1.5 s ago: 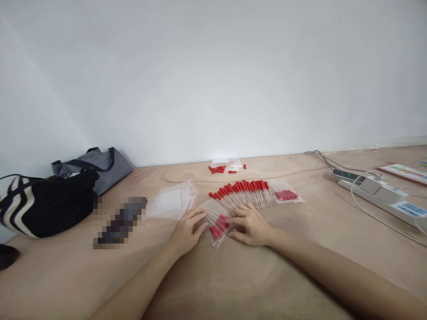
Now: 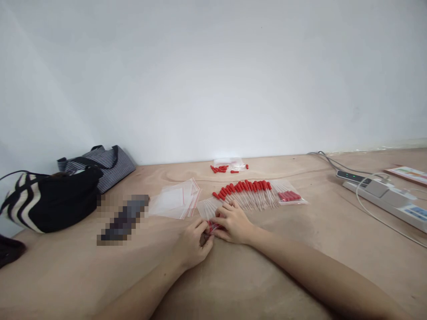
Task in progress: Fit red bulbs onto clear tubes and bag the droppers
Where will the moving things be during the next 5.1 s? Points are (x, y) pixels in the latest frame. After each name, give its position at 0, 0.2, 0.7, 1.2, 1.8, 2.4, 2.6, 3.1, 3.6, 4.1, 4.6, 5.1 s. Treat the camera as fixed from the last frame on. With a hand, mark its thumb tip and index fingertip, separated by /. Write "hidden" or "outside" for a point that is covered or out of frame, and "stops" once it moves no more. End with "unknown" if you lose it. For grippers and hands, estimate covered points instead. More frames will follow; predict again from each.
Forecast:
left hand: (209, 235)/(208, 239) (207, 236)/(209, 239) (205, 235)/(207, 238) (206, 234)/(209, 238) (208, 232)/(211, 233) (207, 229)/(206, 234) (208, 230)/(206, 233) (212, 236)/(215, 227) (205, 228)/(208, 227) (207, 225)/(210, 225) (214, 223)/(216, 226) (211, 223)/(213, 226)
right hand: (212, 233)/(212, 224) (214, 234)/(210, 228) (216, 228)/(218, 221) (223, 226)/(215, 228) (228, 223)/(222, 222) (214, 222)/(213, 219) (224, 227)/(220, 217) (229, 219)/(228, 220) (230, 216)/(233, 220) (228, 219)/(230, 223) (225, 219)/(224, 223) (225, 218)/(225, 221)

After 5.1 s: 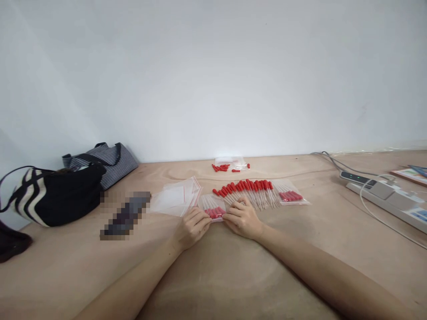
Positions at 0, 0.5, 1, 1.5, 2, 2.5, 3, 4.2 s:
clear zip bag of red droppers: (213, 208) (213, 208) (213, 207) (212, 208) (211, 208) (213, 212) (223, 196) (291, 190)
left hand: (211, 221)/(213, 224) (211, 220)/(214, 222) (211, 220)/(215, 221) (210, 219)/(214, 221) (196, 219)/(199, 221) (201, 228)/(206, 227) (192, 210)/(193, 203) (193, 212)/(189, 201)
right hand: (225, 217)/(225, 219) (223, 217)/(224, 221) (220, 217)/(222, 222) (217, 218)/(218, 221) (220, 215)/(221, 220) (220, 221)/(219, 215) (237, 193)/(232, 194) (231, 210)/(229, 205)

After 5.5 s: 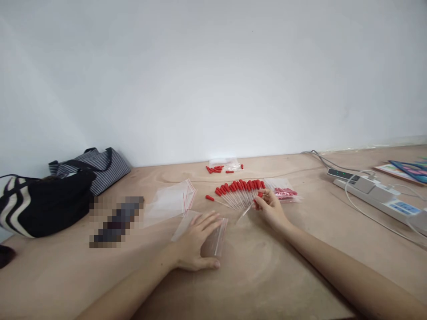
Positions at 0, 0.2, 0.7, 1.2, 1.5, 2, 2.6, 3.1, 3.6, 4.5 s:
clear zip bag: (200, 234) (203, 233) (204, 231) (209, 230) (211, 231) (212, 233) (211, 235) (213, 233) stops
clear dropper with red bulb: (250, 208) (248, 210) (243, 213) (224, 231) (222, 237) (213, 240) stops
clear dropper with red bulb: (216, 202) (216, 202) (216, 202) (216, 202) (216, 202) (216, 202) (215, 199) (251, 212) (229, 229) (214, 239)
left hand: (222, 272)/(226, 225) (219, 259)/(219, 216) (224, 253)/(221, 216) (230, 247)/(226, 213) (220, 255)/(220, 220) (214, 252)/(218, 229) (206, 260)/(211, 236) (208, 255)/(213, 233) stops
right hand: (255, 195)/(258, 192) (255, 200)/(259, 197) (249, 203)/(253, 202) (233, 228)/(233, 225) (235, 231)/(230, 231) (227, 230)/(228, 230) (211, 200)/(209, 200) (255, 200)/(257, 195) (240, 221)/(239, 221) (227, 198)/(226, 199)

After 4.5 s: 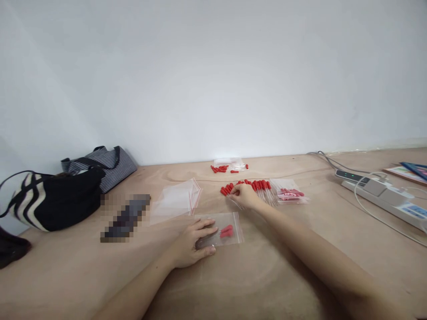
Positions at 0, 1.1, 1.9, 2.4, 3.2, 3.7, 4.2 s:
clear dropper with red bulb: (230, 197) (254, 207) (228, 225) hidden hidden hidden hidden
clear dropper with red bulb: hidden (230, 196) (230, 196) (230, 196) (229, 195) (258, 204) (251, 206)
left hand: (214, 251)/(219, 230) (216, 251)/(222, 231) (221, 237)/(228, 217) (219, 239)/(225, 221) (214, 241)/(219, 226) (216, 240)/(225, 226) unknown
right hand: (232, 197)/(232, 198) (256, 201)/(262, 195) (239, 220)/(236, 224) (243, 207)/(242, 210) (226, 188)/(225, 188) (263, 192)/(262, 187) (258, 199)/(263, 199)

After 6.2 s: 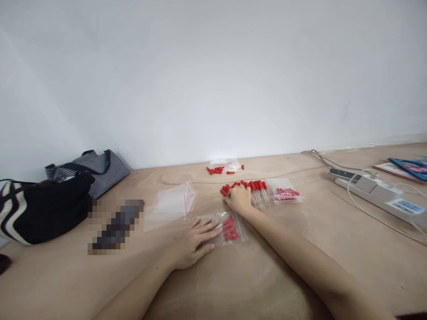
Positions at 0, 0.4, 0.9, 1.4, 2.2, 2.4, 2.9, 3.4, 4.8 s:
clear zip bag: (222, 228) (222, 229) (222, 230) (222, 229) (221, 228) (223, 229) (221, 227) (218, 229) (217, 212)
clear dropper with red bulb: (233, 196) (230, 190) (253, 206) (240, 213) (230, 216) (229, 219) (222, 220) hidden hidden
left hand: (215, 247)/(224, 230) (215, 247)/(225, 230) (214, 247)/(225, 230) (214, 247)/(225, 230) (214, 247)/(224, 229) (213, 247)/(224, 229) (213, 247)/(224, 229) (207, 237)/(221, 230) (208, 228)/(216, 223)
right hand: (225, 198)/(228, 198) (229, 190)/(229, 190) (255, 199)/(261, 195) (246, 207)/(249, 208) (237, 206)/(239, 212) (235, 213)/(238, 220) (237, 214)/(232, 213) (242, 225)/(236, 227) (236, 226)/(232, 224)

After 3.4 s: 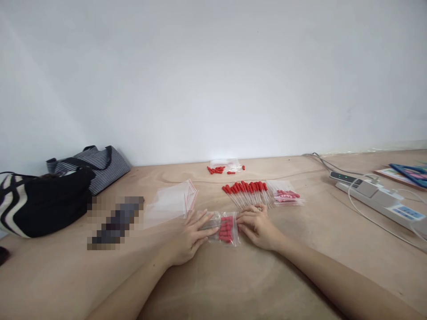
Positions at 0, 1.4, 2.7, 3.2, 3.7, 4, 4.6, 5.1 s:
clear zip bag: (217, 228) (217, 211) stops
left hand: (205, 235)/(220, 229) (207, 227)/(216, 222) (217, 219)/(220, 220) (218, 219)/(221, 222) (211, 220)/(215, 222) (208, 220)/(212, 221) (205, 219)/(210, 220) (208, 221)/(212, 223)
right hand: (241, 225)/(235, 226) (235, 226)/(231, 224) (233, 217)/(228, 218) (224, 217)/(224, 221) (229, 217)/(225, 220) (228, 215)/(225, 217) (226, 215)/(224, 218) (215, 219)/(214, 221)

